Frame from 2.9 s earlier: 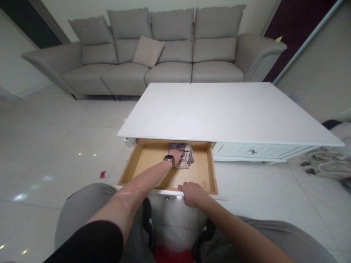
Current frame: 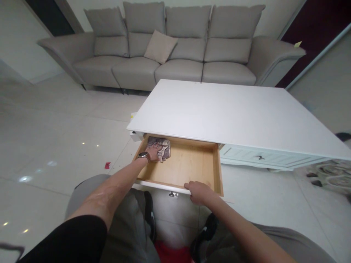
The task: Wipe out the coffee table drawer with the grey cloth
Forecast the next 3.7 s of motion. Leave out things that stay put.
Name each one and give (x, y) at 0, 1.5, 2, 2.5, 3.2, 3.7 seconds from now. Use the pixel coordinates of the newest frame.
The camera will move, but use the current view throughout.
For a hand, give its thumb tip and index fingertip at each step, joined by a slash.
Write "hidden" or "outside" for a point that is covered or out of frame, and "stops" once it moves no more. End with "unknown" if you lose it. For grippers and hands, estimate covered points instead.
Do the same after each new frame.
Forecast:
grey patterned cloth: (161, 148) (207, 163) (208, 175) (204, 171) (157, 162) (157, 159)
left hand: (159, 161)/(162, 147) (203, 177)/(209, 164) (204, 179)/(205, 177) (196, 178)/(204, 175) (155, 166)/(155, 168) (154, 163)/(157, 162)

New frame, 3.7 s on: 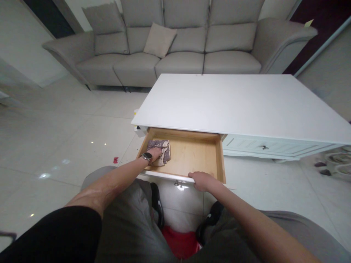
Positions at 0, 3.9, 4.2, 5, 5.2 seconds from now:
grey patterned cloth: (161, 151) (176, 159) (159, 158) (162, 145) (163, 144)
left hand: (159, 155)/(161, 155) (169, 165)/(171, 161) (155, 163)/(157, 160) (157, 153)/(163, 146) (160, 151)/(164, 145)

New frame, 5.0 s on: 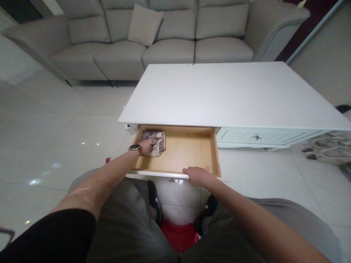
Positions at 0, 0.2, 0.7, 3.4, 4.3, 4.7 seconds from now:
grey patterned cloth: (156, 142) (157, 140) (166, 141) (196, 146) (158, 144) (159, 143)
left hand: (151, 151)/(156, 143) (153, 148)/(158, 142) (161, 148)/(164, 144) (193, 150)/(196, 148) (158, 157)/(158, 148) unknown

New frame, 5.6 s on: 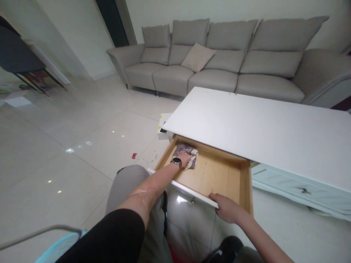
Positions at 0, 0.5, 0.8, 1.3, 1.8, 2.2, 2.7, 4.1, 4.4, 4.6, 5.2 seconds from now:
grey patterned cloth: (188, 155) (189, 158) (190, 159) (180, 158) (175, 153) (172, 149) (175, 144) (168, 157) (165, 158) (163, 157) (168, 153)

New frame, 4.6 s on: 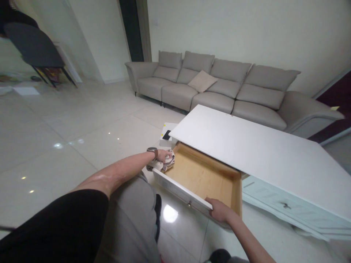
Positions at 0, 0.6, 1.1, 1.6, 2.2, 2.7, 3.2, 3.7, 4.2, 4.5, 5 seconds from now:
grey patterned cloth: (166, 161) (171, 157) (168, 150) (167, 161) (164, 178) (178, 187) (212, 206) (192, 191) (182, 185) (233, 215) (230, 211)
left hand: (164, 165)/(170, 160) (171, 166)/(172, 152) (169, 154)/(168, 140) unknown
right hand: (213, 214)/(204, 205) (216, 215)/(206, 206) (215, 215)/(206, 207) (214, 213)/(208, 206) (214, 213)/(209, 206) (215, 212)/(209, 204) (217, 217)/(219, 191) (197, 200)/(198, 185) (190, 191)/(189, 182) (240, 227)/(237, 211) (239, 223)/(236, 205)

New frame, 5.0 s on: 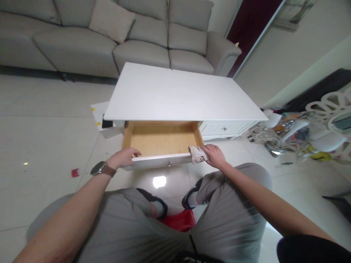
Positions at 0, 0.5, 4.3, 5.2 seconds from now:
grey patterned cloth: (198, 154) (198, 143) (181, 156) (178, 157)
left hand: (134, 164)/(139, 157) (128, 151)/(126, 152) (129, 148)/(128, 147) (129, 147)/(129, 146)
right hand: (205, 157)/(200, 147) (205, 147)/(201, 138) (179, 153)/(178, 153) (175, 156)/(175, 153)

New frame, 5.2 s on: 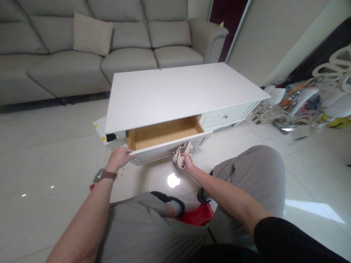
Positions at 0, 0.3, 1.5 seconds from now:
grey patterned cloth: (183, 155) (184, 153) (190, 153)
right hand: (180, 154)/(180, 151) (183, 152)/(182, 150) (187, 149)/(186, 150)

